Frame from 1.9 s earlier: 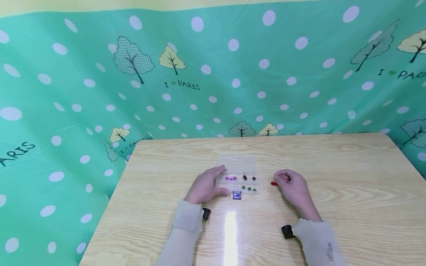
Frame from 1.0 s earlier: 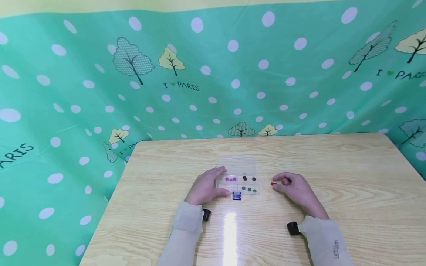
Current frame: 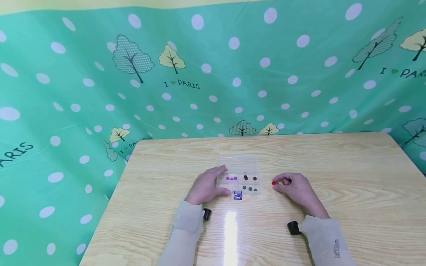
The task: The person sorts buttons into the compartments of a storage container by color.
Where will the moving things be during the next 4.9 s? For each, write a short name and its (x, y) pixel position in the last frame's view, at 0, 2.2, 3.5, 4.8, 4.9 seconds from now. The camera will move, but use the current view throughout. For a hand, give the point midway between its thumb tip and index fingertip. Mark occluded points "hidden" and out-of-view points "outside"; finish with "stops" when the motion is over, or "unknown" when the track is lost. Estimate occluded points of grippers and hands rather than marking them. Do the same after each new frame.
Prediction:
small red button: (274, 183) (273, 182) (260, 179) (242, 178) (240, 179)
right hand: (273, 185) (274, 181) (261, 181) (241, 181) (240, 181)

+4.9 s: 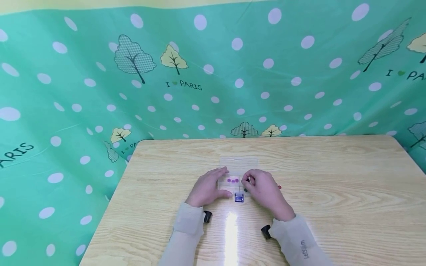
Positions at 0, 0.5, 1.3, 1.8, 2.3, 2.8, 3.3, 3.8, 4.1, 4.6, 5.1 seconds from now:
small red button: (242, 181) (236, 182) (236, 185) stops
right hand: (241, 183) (235, 186) (235, 188) (236, 187) (240, 186) (248, 185) (258, 181) (267, 179) (271, 180) (273, 183) (274, 185)

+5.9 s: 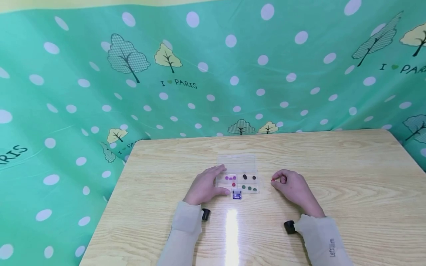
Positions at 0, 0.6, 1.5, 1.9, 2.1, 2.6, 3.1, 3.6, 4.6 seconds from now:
small red button: (273, 180) (273, 180) hidden hidden hidden hidden hidden hidden (237, 182)
right hand: (272, 182) (273, 183) (273, 182) (272, 182) (271, 181) (268, 177) (260, 176) (250, 178) (236, 184)

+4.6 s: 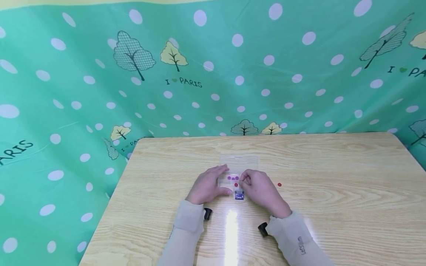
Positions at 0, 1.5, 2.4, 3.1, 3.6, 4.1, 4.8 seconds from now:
right hand: (238, 185) (231, 184) (231, 184) (244, 181) (257, 178) (269, 176) (276, 176)

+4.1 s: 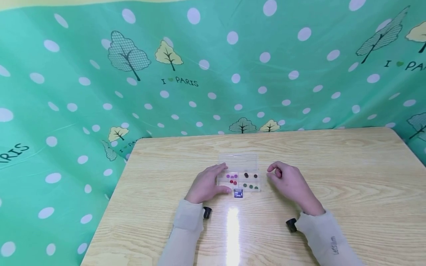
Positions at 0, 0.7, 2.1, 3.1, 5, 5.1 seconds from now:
small red button: (279, 182) (279, 182) (278, 181) (278, 181) (267, 174) (266, 174)
right hand: (267, 174) (274, 173) (277, 183) (279, 181) (268, 175) (267, 175)

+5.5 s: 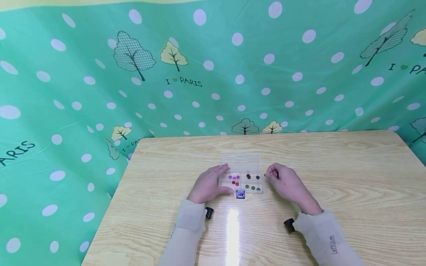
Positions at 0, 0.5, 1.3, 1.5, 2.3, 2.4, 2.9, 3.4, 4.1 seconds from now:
small red button: (265, 175) (260, 176) (251, 176) (250, 177) (244, 177) (244, 177) (241, 177) (238, 178) (233, 180)
right hand: (266, 175) (259, 176) (251, 178) (250, 178) (243, 178) (243, 178) (240, 178) (237, 180) (231, 182)

